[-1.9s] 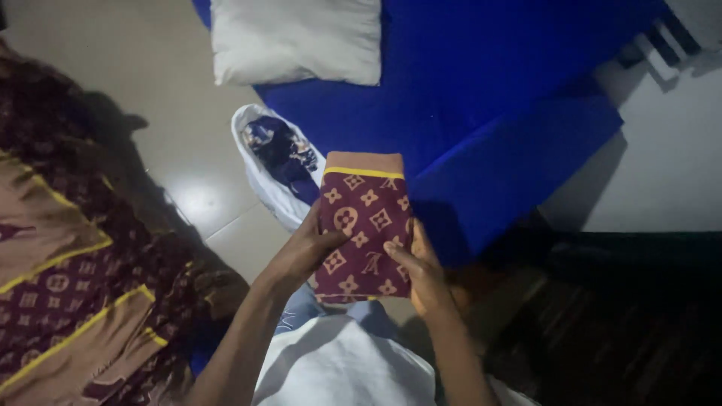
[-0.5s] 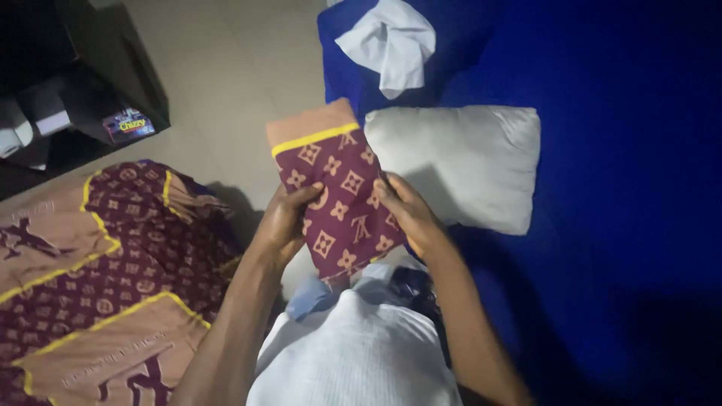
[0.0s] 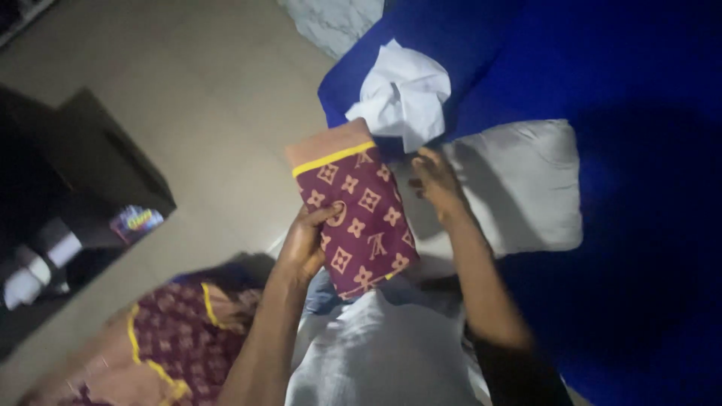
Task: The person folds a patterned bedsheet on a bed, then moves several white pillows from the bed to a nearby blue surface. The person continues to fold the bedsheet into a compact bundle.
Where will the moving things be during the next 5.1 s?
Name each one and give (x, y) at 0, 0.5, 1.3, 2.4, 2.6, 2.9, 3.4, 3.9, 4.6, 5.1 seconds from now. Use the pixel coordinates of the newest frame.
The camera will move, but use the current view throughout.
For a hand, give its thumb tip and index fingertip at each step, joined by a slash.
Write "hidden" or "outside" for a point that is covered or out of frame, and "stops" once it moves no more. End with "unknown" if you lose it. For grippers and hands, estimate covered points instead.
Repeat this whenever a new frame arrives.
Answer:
small folded maroon patterned cloth: (352, 210) (332, 172) (386, 75) (360, 15) stops
crumpled white cloth: (403, 95) (406, 124) (519, 37) stops
left hand: (337, 207)/(337, 185) (311, 162)/(319, 145) (380, 91)/(386, 87) (366, 210)/(377, 227) (307, 244)/(311, 266) (218, 333)/(213, 363) outside outside outside outside
right hand: (416, 162)/(420, 151) (415, 148)/(416, 141) (428, 77)/(446, 66) (344, 243)/(348, 281) (277, 289)/(271, 332) (193, 382)/outside outside outside outside outside

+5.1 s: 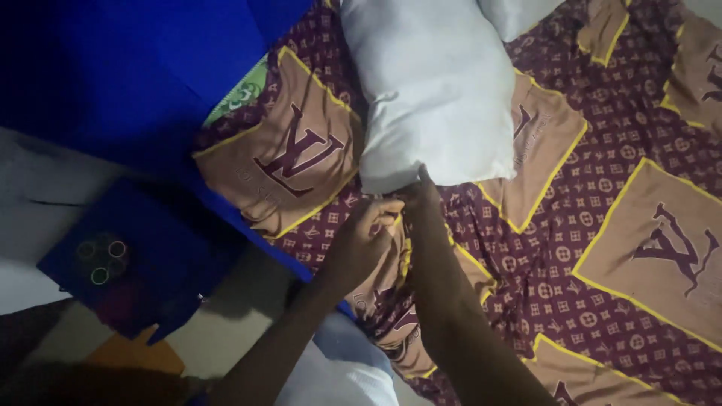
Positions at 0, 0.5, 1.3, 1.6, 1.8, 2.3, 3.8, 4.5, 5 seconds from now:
white pillow: (434, 85) (397, 169) (406, 347) outside outside outside outside stops
left hand: (388, 228)/(398, 203) (329, 176)/(328, 172) (328, 375)/(331, 378) outside outside outside outside outside (361, 405)/outside
right hand: (418, 161)/(398, 165) (376, 238)/(379, 228) outside outside outside outside outside outside (384, 399)/(429, 380)

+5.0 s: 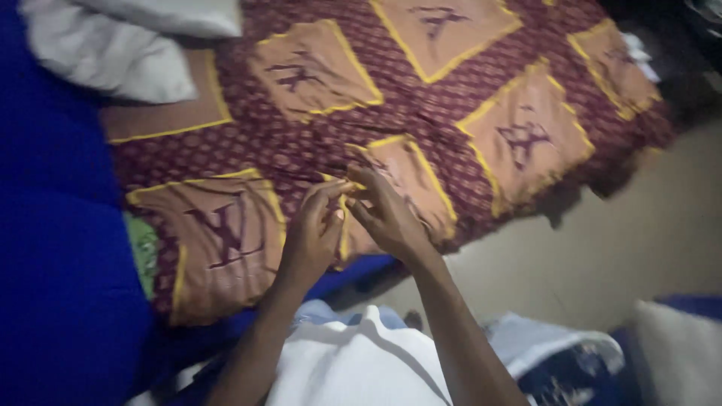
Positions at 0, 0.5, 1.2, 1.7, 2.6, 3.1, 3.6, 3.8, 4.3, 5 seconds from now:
wrinkled white satin pillow: (107, 56) (107, 56) (107, 56) (107, 56) (95, 61) (139, 114) (237, 187) (263, 202) (361, 224) (547, 324)
left hand: (338, 215)/(346, 186) (173, 162)/(168, 130) (174, 111)/(161, 87) (175, 125)/(161, 109) (172, 140)/(161, 138) (196, 177)/(200, 179) (240, 255)/(242, 254) (243, 251)/(248, 248) (283, 229)/(306, 241) (574, 306)/(565, 293)
right hand: (346, 204)/(350, 173) (183, 157)/(183, 129) (160, 99)/(157, 85) (172, 123)/(175, 119) (181, 112)/(186, 120) (204, 151)/(200, 168) (266, 195)/(275, 173) (297, 203)/(303, 195) (395, 246)/(423, 220) outside

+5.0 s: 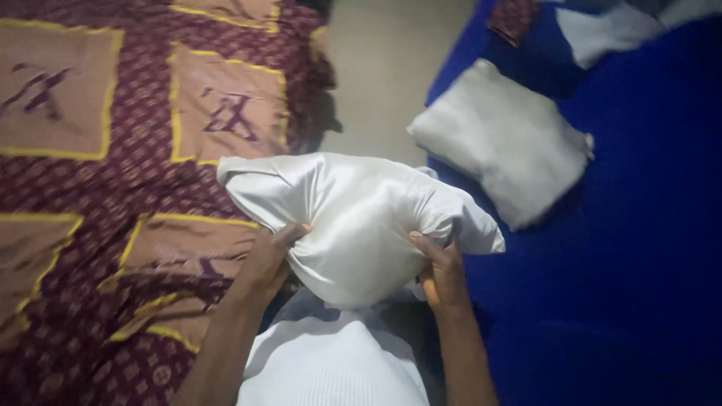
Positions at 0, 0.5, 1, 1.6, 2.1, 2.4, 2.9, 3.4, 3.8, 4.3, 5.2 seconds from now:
wrinkled white satin pillow: (361, 223) (398, 179) (432, 143) (514, 119) (504, 137) stops
left hand: (308, 229)/(310, 220) (394, 154)/(399, 143) (431, 88)/(443, 80) (467, 65)/(470, 47) (420, 54)/(426, 32) (368, 85)/(370, 60) (237, 203)/(222, 179) (69, 379)/(37, 362) outside outside outside
right hand: (415, 240)/(422, 210) (504, 190)/(472, 182) (508, 187)/(503, 174) (515, 134)/(522, 131) (446, 76)/(452, 63) (394, 91)/(394, 73) (271, 187)/(257, 174) (97, 348)/(69, 344) outside outside outside

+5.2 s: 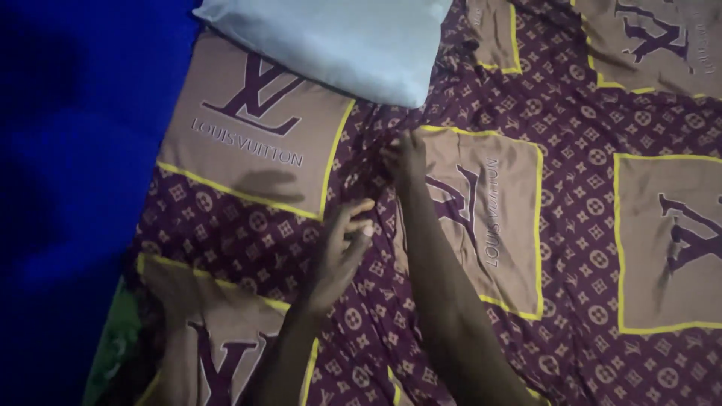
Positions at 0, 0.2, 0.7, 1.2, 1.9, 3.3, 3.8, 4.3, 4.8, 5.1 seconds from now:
smooth white satin pillow: (338, 39) (338, 39) (341, 95) (302, 244) outside hidden hidden hidden outside outside
left hand: (367, 228)/(368, 203) (360, 228)/(362, 204) (352, 243)/(337, 223) (314, 355)/(315, 338) outside unknown
right hand: (406, 134)/(404, 131) (415, 103)/(408, 107) (366, 231)/(359, 221) (360, 389)/(330, 387) outside unknown

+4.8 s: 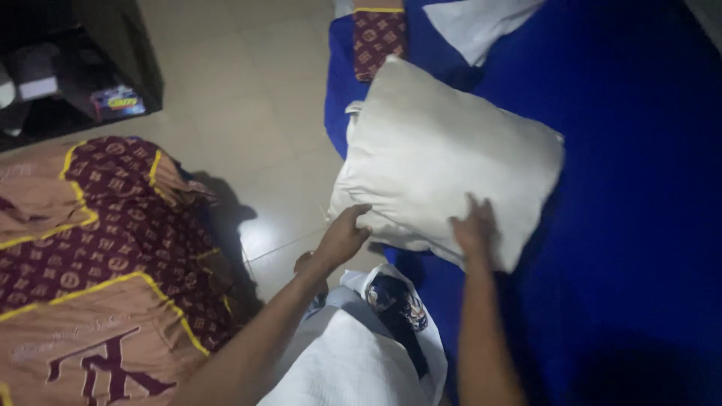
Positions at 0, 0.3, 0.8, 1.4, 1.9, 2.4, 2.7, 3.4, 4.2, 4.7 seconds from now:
smooth white satin pillow: (449, 164) (459, 174) (450, 207) stops
large maroon and tan patterned bedsheet: (102, 288) (102, 288) (102, 288) (102, 288) outside outside outside outside outside outside
left hand: (368, 229)/(366, 205) (336, 235)/(329, 209) (232, 377)/(219, 355) outside outside outside outside outside outside outside
right hand: (450, 220)/(471, 194) (384, 222)/(400, 194) (224, 383)/(209, 357) outside outside outside outside outside outside outside

